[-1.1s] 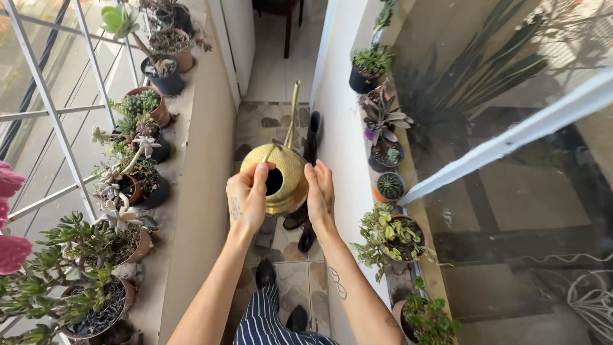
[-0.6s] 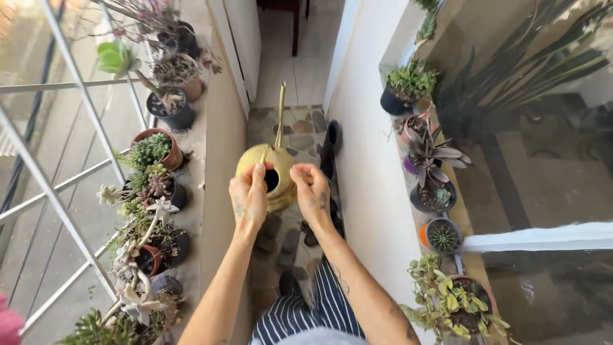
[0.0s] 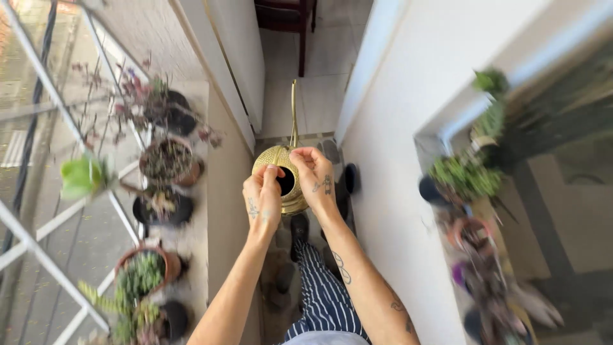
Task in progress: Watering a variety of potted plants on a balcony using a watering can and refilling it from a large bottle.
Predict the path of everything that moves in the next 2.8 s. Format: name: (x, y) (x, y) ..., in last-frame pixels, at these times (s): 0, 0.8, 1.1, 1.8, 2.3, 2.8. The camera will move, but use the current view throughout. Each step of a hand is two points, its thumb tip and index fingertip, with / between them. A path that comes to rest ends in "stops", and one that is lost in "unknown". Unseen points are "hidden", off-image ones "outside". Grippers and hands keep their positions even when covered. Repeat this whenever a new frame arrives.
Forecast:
brass watering can: (283, 179) outside outside outside outside outside
left hand: (273, 169)/(285, 178) outside outside outside outside outside
right hand: (290, 154)/(290, 153) outside outside outside outside outside

